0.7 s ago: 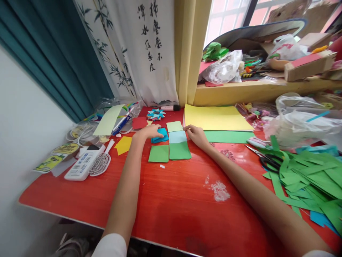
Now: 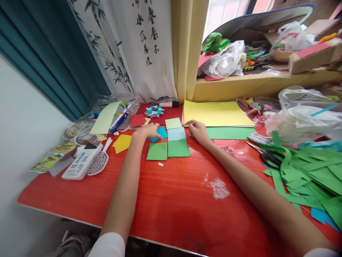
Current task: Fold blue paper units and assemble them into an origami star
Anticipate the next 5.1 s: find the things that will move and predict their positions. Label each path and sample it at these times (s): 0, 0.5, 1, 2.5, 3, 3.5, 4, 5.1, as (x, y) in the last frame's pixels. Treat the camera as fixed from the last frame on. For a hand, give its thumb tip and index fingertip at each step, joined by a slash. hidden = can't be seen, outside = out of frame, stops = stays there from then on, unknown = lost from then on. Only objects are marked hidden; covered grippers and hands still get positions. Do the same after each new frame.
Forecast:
bright blue paper squares: (160, 133) (161, 132) (166, 113) (177, 109) (173, 105) (172, 105) (172, 104) (179, 101)
left hand: (162, 139)/(160, 126) (161, 138)/(158, 127) (161, 112)/(161, 110) (169, 101)/(172, 97) (159, 96)/(164, 92) (160, 92)/(161, 92) (157, 88)/(155, 93) (162, 90)/(162, 88)
right hand: (191, 125)/(185, 127) (191, 125)/(185, 126) (189, 118)/(185, 118) (183, 105)/(192, 112) (186, 103)/(191, 110) (184, 101)/(191, 108) (185, 99)/(192, 109) (189, 96)/(189, 100)

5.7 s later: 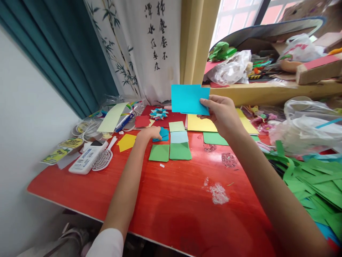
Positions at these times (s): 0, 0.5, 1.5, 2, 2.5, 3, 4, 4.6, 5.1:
bright blue paper squares: (190, 100) (189, 100) (189, 101) (188, 101) (191, 104) (197, 96) (203, 97) (207, 96) (210, 95)
left hand: (162, 139)/(160, 133) (159, 129)/(166, 123) (167, 138)/(167, 135) (156, 119)/(156, 121) (180, 96)/(182, 97) (195, 110)/(199, 103) (164, 140)/(163, 131) (175, 131)/(173, 126) (174, 127)/(177, 125)
right hand: (200, 100)/(199, 105) (200, 101)/(200, 104) (200, 100)/(200, 104) (199, 101)/(199, 104) (198, 103)/(197, 106) (211, 89)/(201, 98) (209, 98)/(210, 98) (213, 96)/(216, 97) (215, 95)/(219, 96)

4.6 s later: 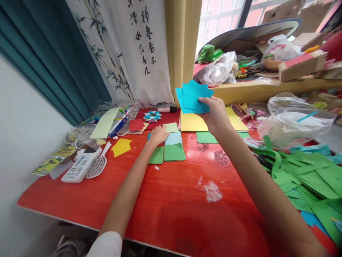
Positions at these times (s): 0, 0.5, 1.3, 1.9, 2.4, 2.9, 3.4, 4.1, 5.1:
pale blue paper squares: (173, 138) (173, 138) (173, 138) (173, 138) (174, 138) (174, 138) (174, 138) (174, 138) (162, 103)
left hand: (169, 133)/(167, 128) (168, 129)/(170, 127) (171, 141)/(172, 134) (171, 141)/(171, 135) (171, 142)/(170, 136) (171, 142)/(172, 133) (171, 141)/(172, 134) (171, 141)/(171, 136) (157, 107)/(155, 105)
right hand: (200, 98)/(202, 99) (201, 97)/(204, 97) (198, 99)/(202, 100) (197, 100)/(201, 101) (198, 99)/(203, 100) (198, 99)/(202, 100) (197, 100)/(201, 101) (198, 100)/(202, 102) (200, 104)/(202, 86)

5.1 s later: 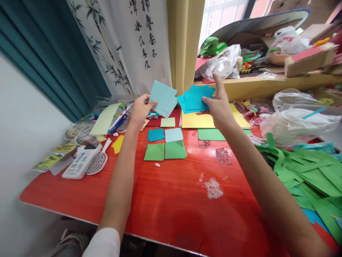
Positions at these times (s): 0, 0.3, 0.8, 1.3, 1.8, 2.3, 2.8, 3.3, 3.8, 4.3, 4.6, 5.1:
bright blue paper squares: (196, 99) (187, 105) (185, 114) (187, 114) (187, 112) (194, 102) (192, 105) (191, 106) (191, 106) (191, 106) (190, 108) (185, 120)
pale blue paper squares: (163, 99) (168, 90) (178, 95) (179, 96) (186, 99) (195, 90) (193, 93) (191, 95) (191, 95) (191, 96) (190, 97) (182, 109)
left hand: (157, 102)/(156, 101) (161, 95)/(159, 95) (168, 95)/(166, 98) (170, 96)/(168, 103) (171, 94)/(170, 103) (174, 141)/(177, 132) (174, 142)/(177, 131) (175, 142)/(176, 131) (169, 129)/(172, 128) (168, 124)/(169, 124) (146, 90)/(146, 96) (172, 102)/(168, 97)
right hand: (202, 99)/(205, 80) (190, 102)/(187, 103) (192, 90)/(185, 102) (191, 96)/(192, 104) (193, 97)/(196, 104) (203, 90)/(204, 98) (200, 92)/(199, 99) (198, 93)/(197, 101) (198, 93)/(198, 101) (198, 94)/(198, 101) (197, 95)/(197, 103) (189, 105)/(191, 112)

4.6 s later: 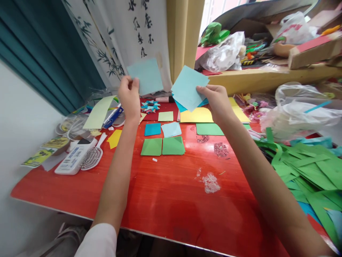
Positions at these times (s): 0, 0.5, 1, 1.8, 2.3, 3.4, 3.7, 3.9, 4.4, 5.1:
bright blue paper squares: (189, 101) (183, 114) (182, 115) (198, 88) (202, 83) (201, 90) (213, 133) (214, 131) (220, 131) (219, 132)
pale blue paper squares: (190, 89) (180, 102) (179, 102) (181, 90) (183, 85) (200, 88) (212, 135) (213, 134) (217, 136) (216, 137)
left hand: (142, 80)/(142, 87) (170, 94)/(166, 89) (174, 95)/(173, 95) (172, 87)/(170, 89) (176, 84)/(174, 86) (196, 100)/(190, 90) (207, 136)/(205, 124) (210, 138)/(202, 123) (213, 139)/(211, 129) (209, 143)/(211, 130)
right hand: (197, 86)/(197, 95) (188, 97)/(190, 105) (186, 95)/(187, 104) (198, 83)/(192, 88) (199, 84)/(190, 82) (210, 87)/(222, 54) (217, 136)/(220, 129) (220, 139)/(222, 134) (222, 137)/(231, 126) (223, 138)/(226, 126)

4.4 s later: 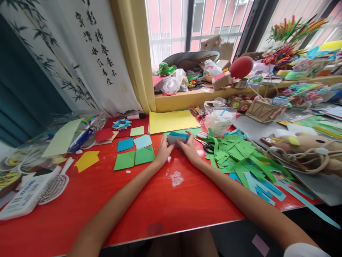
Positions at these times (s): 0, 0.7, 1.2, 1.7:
right hand: (178, 140)/(185, 132) (180, 141)/(181, 132) (178, 143)/(180, 137) (178, 143)/(179, 136)

